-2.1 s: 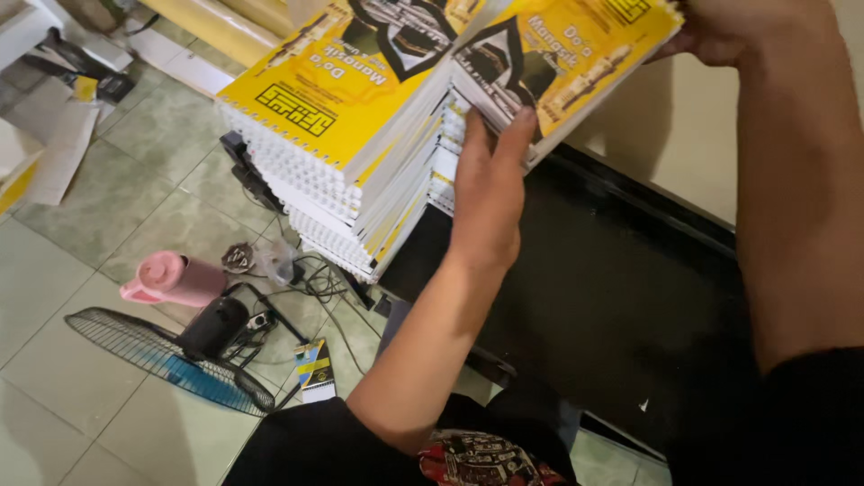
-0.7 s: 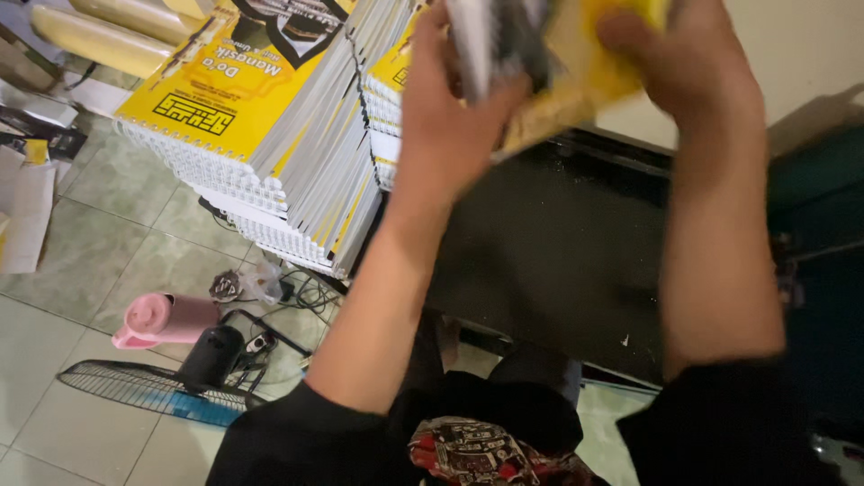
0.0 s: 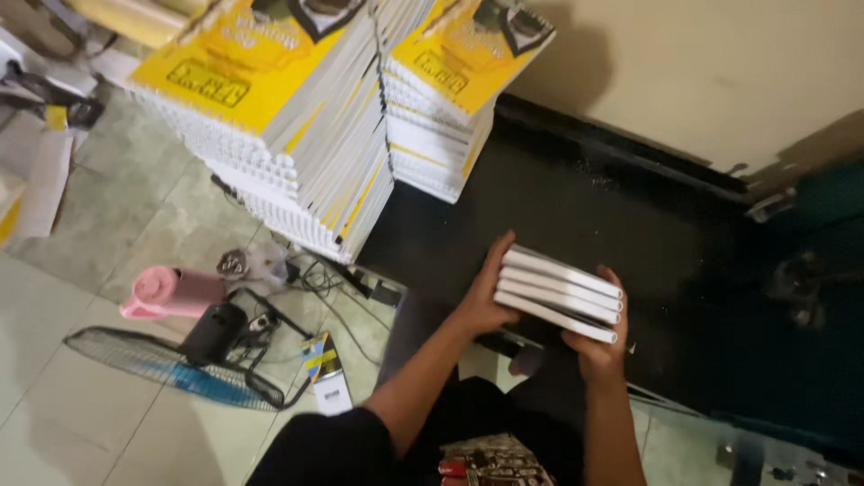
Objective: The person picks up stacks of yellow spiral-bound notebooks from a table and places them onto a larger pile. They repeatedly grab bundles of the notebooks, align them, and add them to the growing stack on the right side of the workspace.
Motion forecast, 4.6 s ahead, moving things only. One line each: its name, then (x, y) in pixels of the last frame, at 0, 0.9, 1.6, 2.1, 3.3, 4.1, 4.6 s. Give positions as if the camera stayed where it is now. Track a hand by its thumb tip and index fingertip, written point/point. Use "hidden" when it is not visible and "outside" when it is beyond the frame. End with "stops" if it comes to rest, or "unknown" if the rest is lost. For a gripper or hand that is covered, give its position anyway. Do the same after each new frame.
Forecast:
bundle of yellow spiral notebooks: (559, 293) (566, 300) (621, 294) (613, 281) (663, 296) (663, 306) (654, 313)
left hand: (520, 320)/(515, 243) (531, 319)/(527, 270) (601, 297)/(589, 287) (593, 314)/(583, 307) (583, 334)/(567, 312) (619, 299)/(653, 255) (610, 305)/(637, 265)
right hand: (555, 341)/(610, 275) (564, 334)/(605, 287) (650, 309)/(656, 306) (638, 277)/(631, 266) (668, 328)/(693, 305) (659, 365)/(718, 329) (651, 366)/(693, 344)

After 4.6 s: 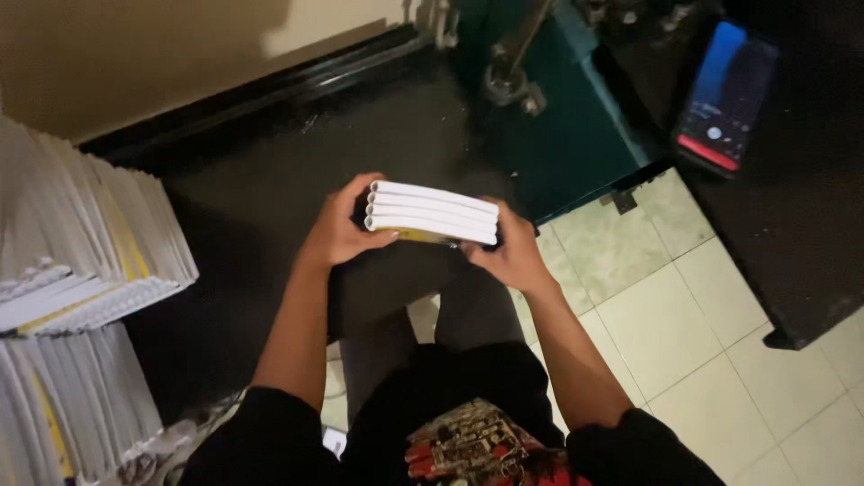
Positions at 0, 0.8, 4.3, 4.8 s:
bundle of yellow spiral notebooks: (432, 216) outside hidden hidden
left hand: (396, 244)/(386, 190) (536, 242)/(536, 187) outside outside
right hand: (467, 256)/(477, 213) outside unknown

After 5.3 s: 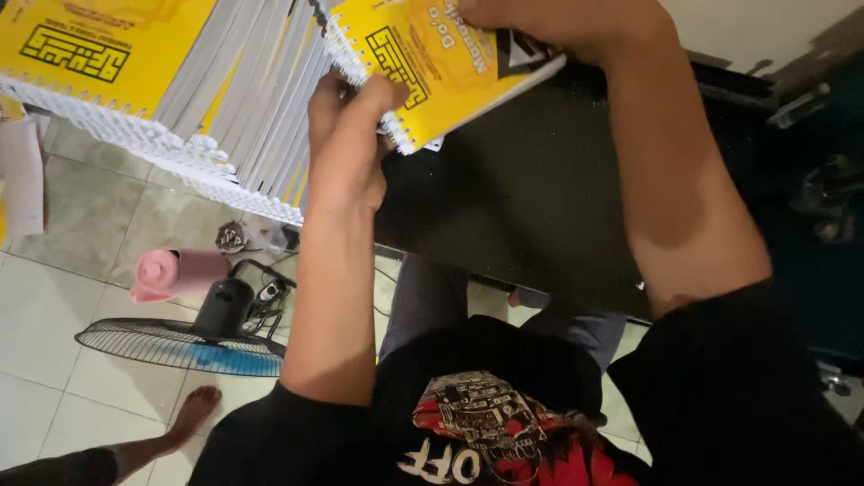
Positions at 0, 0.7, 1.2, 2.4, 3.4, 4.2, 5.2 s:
bundle of yellow spiral notebooks: (439, 65) (572, 188) (584, 215) (553, 200) (592, 211) (606, 214) (685, 159)
left hand: (395, 98)/(378, 79) (499, 225)/(509, 157) (523, 249)/(528, 166) (528, 237)/(514, 157) (558, 247)/(553, 193) (560, 255)/(603, 173) (633, 204)/(603, 206)
right hand: (472, 28)/(482, 21) (567, 236)/(634, 167) (573, 259)/(626, 191) (553, 252)/(567, 191) (576, 270)/(641, 186) (576, 264)/(620, 216) (691, 145)/(692, 104)

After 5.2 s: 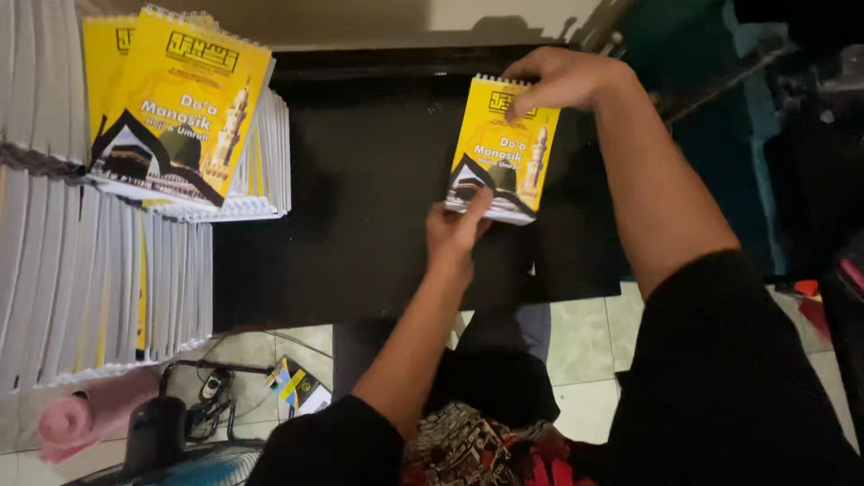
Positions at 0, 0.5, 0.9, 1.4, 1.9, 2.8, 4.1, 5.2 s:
bundle of yellow spiral notebooks: (502, 149) (520, 132) (544, 127) (527, 137) (504, 141) stops
bundle of yellow spiral notebooks: (180, 115) (180, 115) (180, 115) (180, 115) (192, 97) (228, 114) (414, 238) (424, 231)
left hand: (486, 199)/(465, 205) (523, 190)/(497, 201) (550, 178)/(522, 192) (528, 205)/(488, 207) (192, 223)/(188, 216) (186, 187)/(181, 174) (382, 283)/(351, 223) (393, 290)/(370, 238)
right hand: (512, 127)/(505, 84) (520, 122)/(502, 92) (538, 119)/(536, 59) (525, 133)/(535, 85) (188, 71)/(186, 34) (170, 116)/(180, 95) (420, 283)/(455, 203) (455, 277)/(466, 213)

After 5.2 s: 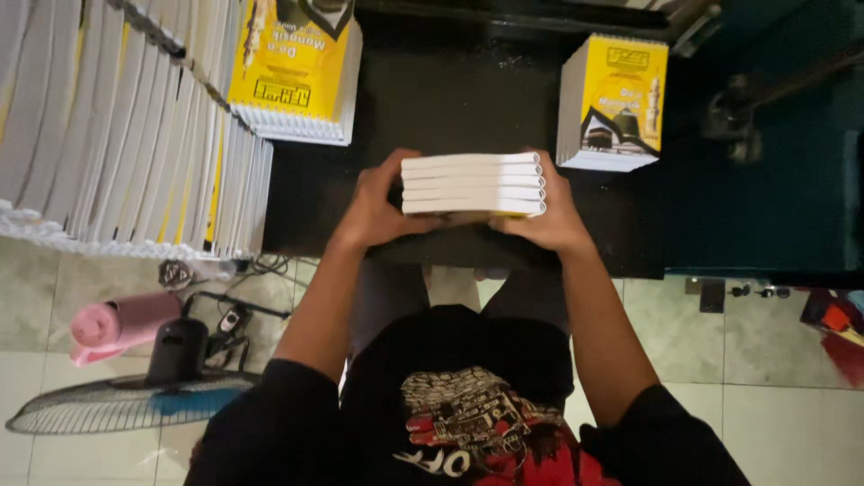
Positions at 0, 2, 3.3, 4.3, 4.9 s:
bundle of yellow spiral notebooks: (474, 186) (662, 95) stops
right hand: (499, 235)/(521, 173) (672, 138)/(672, 159) (800, 109)/(697, 77) (787, 108)/(705, 59) (774, 111)/(687, 80)

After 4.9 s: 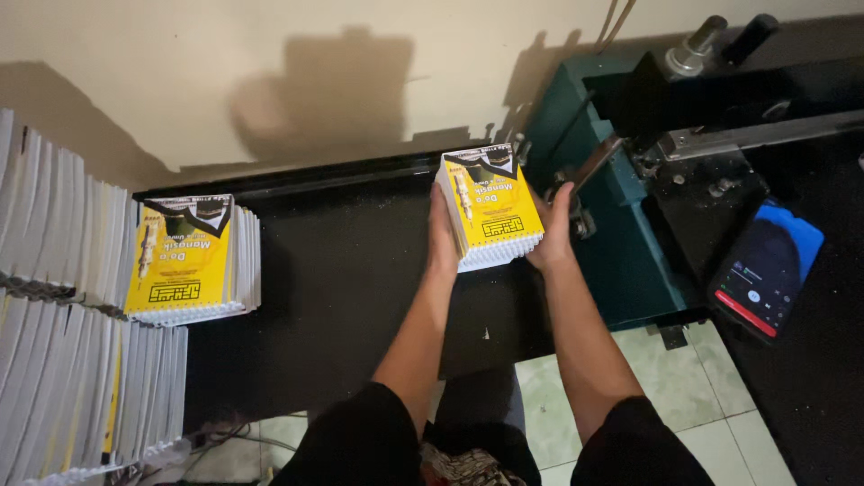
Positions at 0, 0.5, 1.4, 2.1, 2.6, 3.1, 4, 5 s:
bundle of yellow spiral notebooks: (182, 257) (182, 257) (182, 257) (185, 270) (267, 304) (329, 291) (346, 286) (372, 281)
left hand: (442, 194)/(452, 180) (444, 196)/(444, 179) (210, 305)/(206, 304) (189, 300)/(189, 308) (262, 345)/(222, 315) (316, 342)/(269, 282) (328, 338)/(274, 277) (342, 319)/(334, 268)
right hand: (570, 196)/(513, 184) (558, 197)/(500, 200) (210, 204)/(239, 185) (193, 242)/(221, 229) (314, 298)/(304, 264) (366, 325)/(375, 255) (389, 314)/(391, 249) (408, 333)/(423, 280)

